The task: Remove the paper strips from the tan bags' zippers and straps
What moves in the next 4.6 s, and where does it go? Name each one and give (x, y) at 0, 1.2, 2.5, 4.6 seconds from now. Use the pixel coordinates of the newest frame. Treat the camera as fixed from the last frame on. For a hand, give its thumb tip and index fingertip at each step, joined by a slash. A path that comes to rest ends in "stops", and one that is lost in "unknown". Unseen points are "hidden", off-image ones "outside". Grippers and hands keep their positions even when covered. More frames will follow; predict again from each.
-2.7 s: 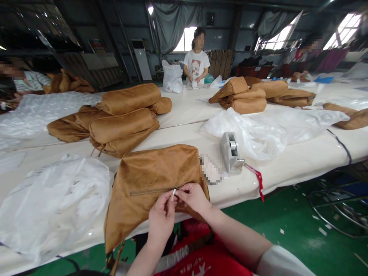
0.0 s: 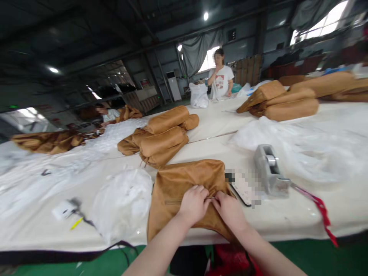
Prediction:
left hand: (208, 200)/(207, 201) (197, 207)/(193, 184) (196, 213)/(188, 184) (155, 261)/(163, 250)
right hand: (213, 199)/(216, 203) (213, 204)/(211, 205) (211, 204)/(212, 204) (207, 232)/(197, 217)

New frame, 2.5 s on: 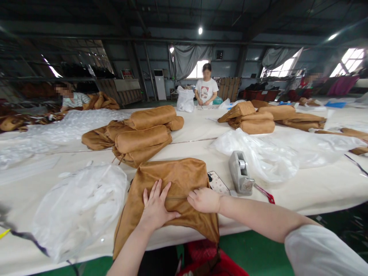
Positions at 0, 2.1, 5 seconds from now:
left hand: (175, 213)/(169, 184) (123, 270)/(133, 257) (170, 255)/(164, 231)
right hand: (191, 202)/(192, 202) (186, 229)/(177, 215) (205, 222)/(201, 225)

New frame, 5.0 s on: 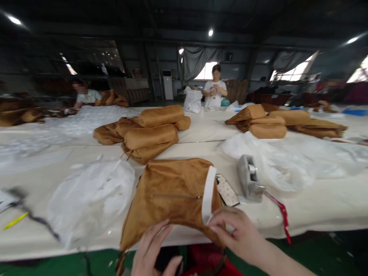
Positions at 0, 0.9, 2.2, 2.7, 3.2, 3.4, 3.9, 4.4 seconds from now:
tan suede shoulder bag: (174, 195) (182, 196) (179, 197) (182, 196) stops
white paper strip: (208, 195) outside outside outside outside outside outside outside
left hand: (176, 258)/(171, 231) outside outside outside outside outside outside outside
right hand: (215, 227)/(211, 230) outside (121, 258)/(123, 262) outside outside outside (120, 262)/(130, 260) (121, 266)/(129, 263)

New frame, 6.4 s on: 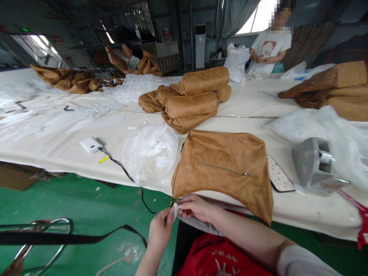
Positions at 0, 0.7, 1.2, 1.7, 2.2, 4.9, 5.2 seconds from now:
tan suede shoulder bag: (224, 168) (224, 168) (224, 168) (223, 168) (223, 167) (214, 165) (221, 166)
left hand: (173, 210)/(176, 216) (174, 208)/(177, 216) (173, 208)/(176, 220) (173, 206)/(177, 212) (177, 204)/(178, 207) (178, 207)/(179, 215) (177, 211)/(180, 218)
right hand: (178, 208)/(178, 211) (176, 213)/(176, 211) (177, 203)/(182, 206) (178, 201)/(180, 206) (176, 202)/(178, 208) (257, 196)/(257, 202) (177, 210)/(183, 213)

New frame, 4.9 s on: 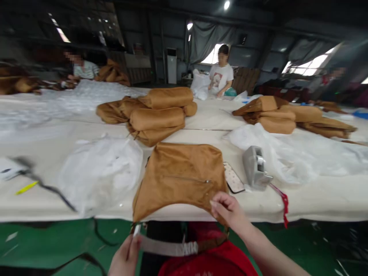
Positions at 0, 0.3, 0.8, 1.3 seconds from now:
white paper strip: (137, 232) (134, 235) (136, 234) (137, 242)
left hand: (139, 235)/(140, 245) (136, 240)/(140, 248) (133, 238)/(137, 249) (138, 246)/(138, 254)
right hand: (213, 202)/(215, 208) (133, 239)/(142, 241) (136, 241)/(142, 243) (139, 245)/(136, 251)

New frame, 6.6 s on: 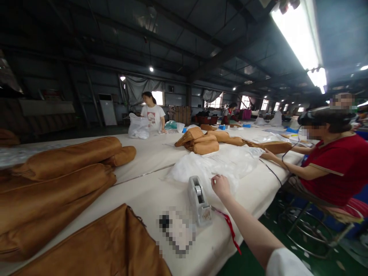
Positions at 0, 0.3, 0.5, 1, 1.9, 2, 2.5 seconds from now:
tan suede shoulder bag: (103, 251) (103, 251) (103, 251) (103, 251) outside outside outside
white paper strip: hidden (186, 205) outside outside hidden hidden hidden
right hand: (214, 181)/(213, 182) (190, 234)/(184, 238) outside unknown

